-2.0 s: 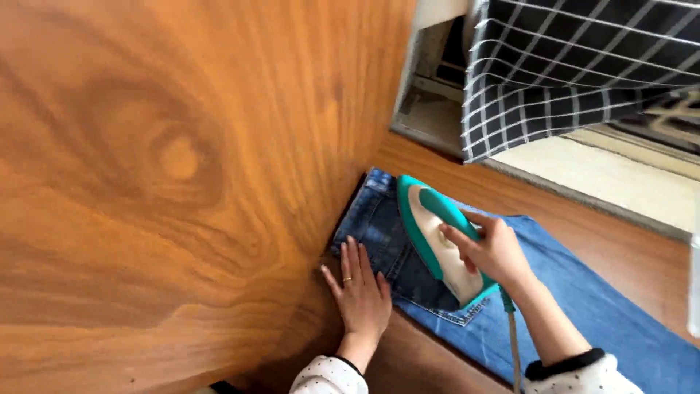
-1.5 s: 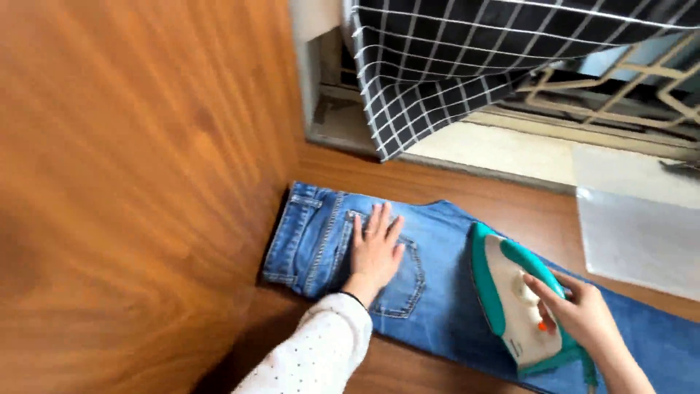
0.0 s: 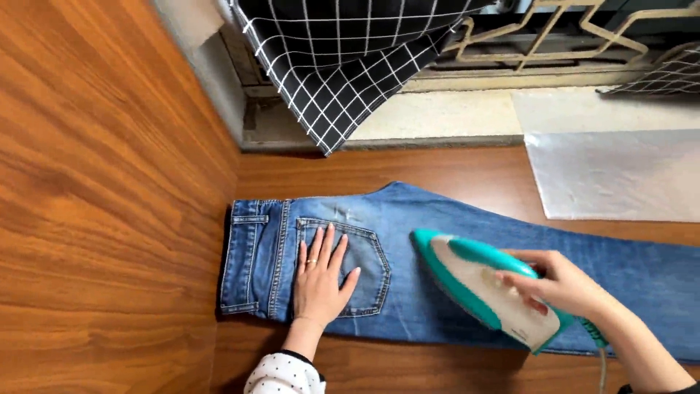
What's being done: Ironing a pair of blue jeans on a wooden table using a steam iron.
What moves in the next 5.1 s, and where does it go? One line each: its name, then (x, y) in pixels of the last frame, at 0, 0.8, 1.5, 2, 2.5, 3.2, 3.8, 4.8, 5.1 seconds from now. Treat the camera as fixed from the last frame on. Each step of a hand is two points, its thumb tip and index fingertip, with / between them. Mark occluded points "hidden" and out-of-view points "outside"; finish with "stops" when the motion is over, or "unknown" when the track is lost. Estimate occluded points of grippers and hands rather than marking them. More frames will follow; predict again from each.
teal and white steam iron: (492, 287) (553, 327) outside outside outside outside outside (615, 286) (627, 288)
left hand: (359, 268)/(345, 235) (445, 260)/(436, 233) (595, 280)/(598, 248) (605, 276)/(605, 246) (602, 261)/(601, 235) (583, 271)/(582, 240) (584, 271)/(578, 241) (484, 250)/(474, 229) (483, 251)/(474, 227)
right hand: (497, 279)/(488, 276) (560, 315)/(556, 301) outside outside outside outside outside (624, 285)/(604, 280) (642, 284)/(622, 274)

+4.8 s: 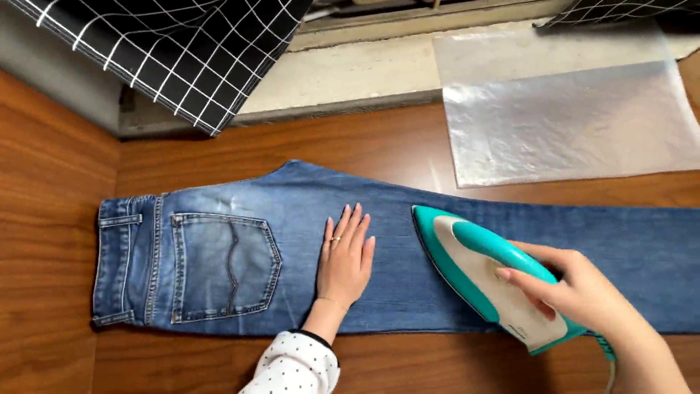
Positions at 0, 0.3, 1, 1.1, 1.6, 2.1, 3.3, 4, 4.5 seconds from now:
teal and white steam iron: (495, 276) (509, 278) (619, 279) (640, 276) outside (610, 280) (365, 267) (344, 246) (326, 232)
left hand: (373, 240)/(369, 215) (379, 239)/(371, 211) (506, 250)/(510, 215) (507, 249)/(511, 214) (503, 249)/(509, 216) (452, 250)/(458, 227) (303, 269)/(288, 234) stops
right hand: (501, 276)/(488, 269) (521, 274)/(508, 260) (641, 254)/(621, 257) (666, 250)/(646, 252) outside (614, 273)/(608, 259) (359, 249)/(362, 248) (344, 226)/(365, 214) (320, 215)/(349, 195)

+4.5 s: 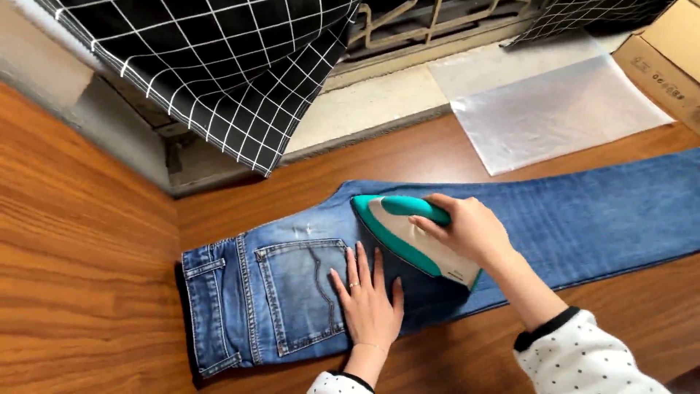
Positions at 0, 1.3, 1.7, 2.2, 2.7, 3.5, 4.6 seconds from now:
teal and white steam iron: (418, 238) (449, 248) (584, 255) (611, 275) outside (687, 193) (595, 250)
left hand: (398, 279)/(377, 248) (402, 281)/(382, 249) (400, 281)/(376, 251) (532, 248)/(521, 219) (561, 244)/(552, 211) (584, 201)/(581, 170) unknown
right hand: (413, 222)/(426, 201) (442, 221)/(459, 218) (584, 220)/(594, 230) (618, 247)/(620, 237) outside (699, 167)/(698, 164) (597, 258)/(579, 238)

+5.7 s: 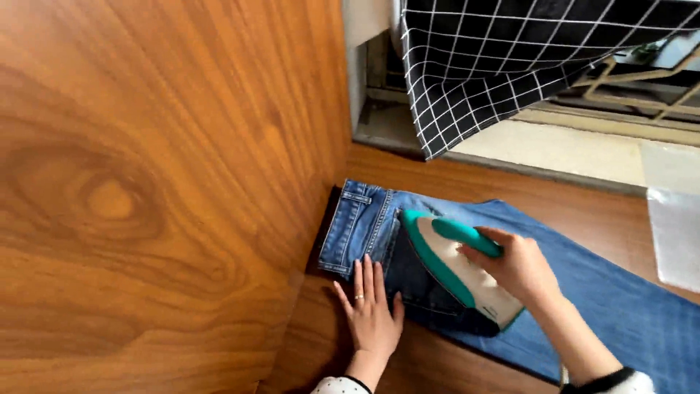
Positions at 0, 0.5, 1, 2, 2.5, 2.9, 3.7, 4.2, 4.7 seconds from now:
teal and white steam iron: (459, 266) (471, 264) (489, 276) (633, 341) outside outside outside outside outside
left hand: (398, 294)/(377, 263) (397, 293)/(376, 262) (425, 240)/(426, 212) (545, 294)/(550, 268) (551, 305)/(550, 277) (540, 302)/(541, 275) (686, 331)/(680, 306) (684, 337)/(683, 308) (684, 337)/(680, 308)
right hand: (462, 250)/(473, 233) (471, 245)/(477, 233) (487, 254)/(505, 240) (641, 316)/(652, 317) outside outside outside outside outside

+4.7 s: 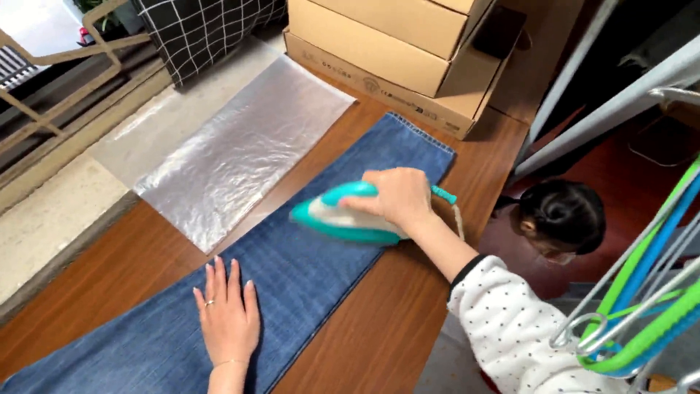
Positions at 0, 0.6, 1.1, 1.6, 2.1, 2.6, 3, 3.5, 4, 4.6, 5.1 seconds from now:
teal and white steam iron: (355, 213) (382, 181) (412, 161) (345, 233) (307, 274) (313, 268) outside (192, 377) outside outside outside
left hand: (248, 285)/(233, 262) (249, 284)/(233, 260) (248, 285)/(231, 260) (226, 291)/(214, 267) (240, 308)/(216, 288) (221, 360)/(189, 341) outside outside outside outside outside
right hand: (341, 203)/(375, 198) (363, 159)/(393, 162) (402, 123)/(428, 135) (339, 238)/(354, 209) (277, 264)/(314, 255) (285, 260)/(315, 243) outside/(217, 384) (159, 383)/(183, 326) outside/(137, 345) outside outside

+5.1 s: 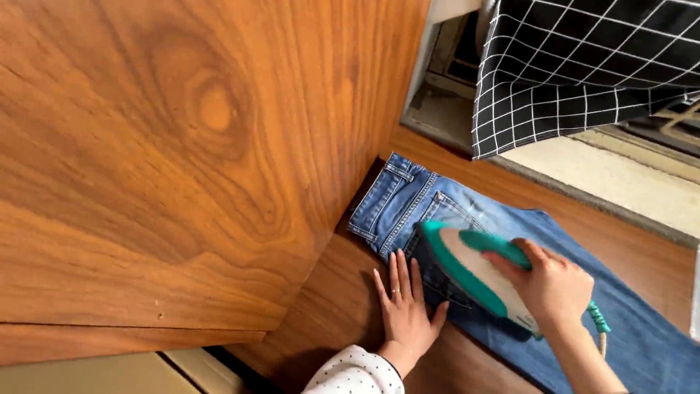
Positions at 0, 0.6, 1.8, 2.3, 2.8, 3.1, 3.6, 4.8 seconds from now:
teal and white steam iron: (486, 274) (454, 245) (429, 259) (578, 352) outside outside outside outside
left hand: (447, 301)/(413, 260) (445, 299)/(410, 259) (394, 270)/(385, 246) (516, 322)/(523, 300) (552, 335)/(555, 301) (554, 335)/(557, 302) (660, 390)/(673, 356) (647, 367)/(655, 349)
right hand: (486, 257)/(517, 249) (450, 224)/(483, 223) (421, 239)/(446, 227) (578, 324)/(616, 348) outside outside outside outside

